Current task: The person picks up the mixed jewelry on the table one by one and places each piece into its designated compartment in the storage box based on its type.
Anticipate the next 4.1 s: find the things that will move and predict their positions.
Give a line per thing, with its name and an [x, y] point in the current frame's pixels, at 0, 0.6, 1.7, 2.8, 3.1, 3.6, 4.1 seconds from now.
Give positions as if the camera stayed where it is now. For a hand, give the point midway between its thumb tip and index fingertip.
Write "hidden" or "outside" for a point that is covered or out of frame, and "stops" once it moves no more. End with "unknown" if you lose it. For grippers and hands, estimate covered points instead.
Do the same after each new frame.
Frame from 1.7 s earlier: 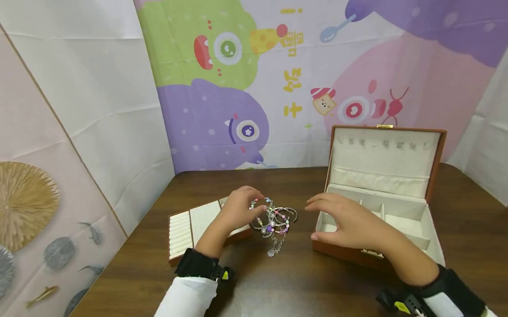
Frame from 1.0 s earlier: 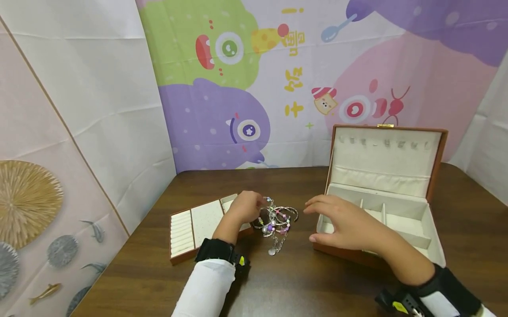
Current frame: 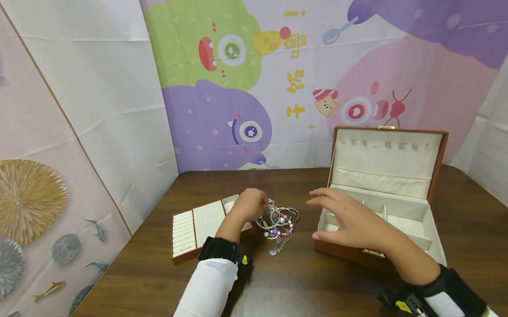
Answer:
silver bangle with pearl ends: [269, 217] [285, 198] [310, 189] [338, 186] [340, 186] [336, 178] [346, 201]
left hand: [262, 202] [274, 186] [293, 184] [308, 204] [313, 215] [318, 218] [316, 219]
right hand: [305, 216] [310, 203] [317, 192] [341, 178] [342, 174] [336, 169] [339, 189]

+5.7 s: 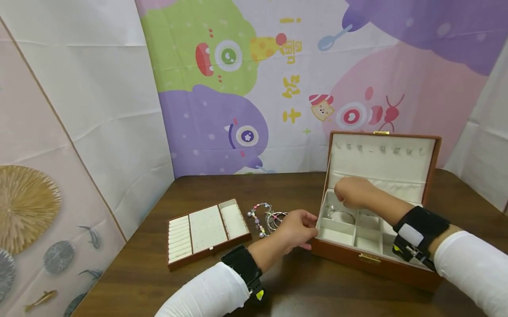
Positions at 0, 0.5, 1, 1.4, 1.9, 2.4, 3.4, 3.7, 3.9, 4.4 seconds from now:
left hand: [313, 224] [313, 223] [308, 220] [298, 213] [283, 212] [277, 215] [279, 234] [277, 232] [279, 226] [272, 196]
right hand: [343, 195] [337, 199] [322, 199] [315, 200] [308, 212] [301, 220] [295, 225] stops

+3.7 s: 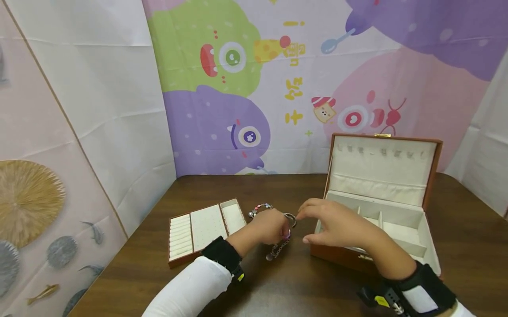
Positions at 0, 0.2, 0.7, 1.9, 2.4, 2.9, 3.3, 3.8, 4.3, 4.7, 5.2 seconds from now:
colorful beaded necklace: [270, 217] [270, 220] [272, 214] [288, 190] [285, 187] [302, 212] [314, 219] [323, 242] [315, 236] [300, 231] [318, 230]
left hand: [278, 232] [280, 227] [274, 196] [287, 161] [283, 155] [282, 194] [292, 229] [303, 216] [301, 204] [304, 197] [306, 196]
right hand: [296, 226] [296, 226] [297, 225] [303, 199] [296, 207] [318, 186] [316, 189] [307, 202] [308, 204] [303, 195] [308, 197]

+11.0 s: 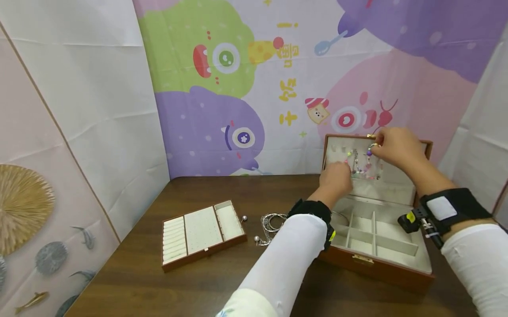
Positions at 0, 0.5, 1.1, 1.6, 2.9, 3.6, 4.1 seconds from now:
colorful beaded necklace: [363, 163] [360, 161] [352, 164] [351, 163] [347, 164] stops
left hand: [340, 179] [342, 181] [338, 180] [338, 183] [301, 211] [270, 223] [252, 215]
right hand: [368, 148] [361, 146] [352, 171] [351, 175] [315, 216] [301, 231] [289, 233]

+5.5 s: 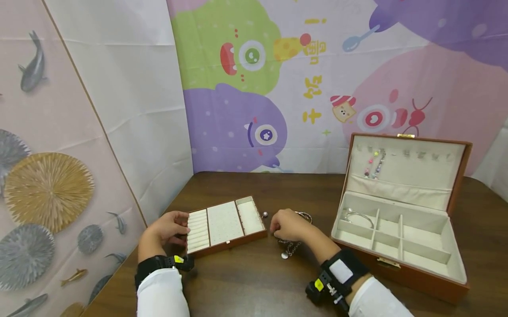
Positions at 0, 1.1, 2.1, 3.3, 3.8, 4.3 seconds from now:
pearl earring: [264, 214] [264, 214] hidden hidden [242, 223] [243, 225]
right hand: [272, 229] [241, 219] [247, 211] [265, 196] [244, 215] [245, 220]

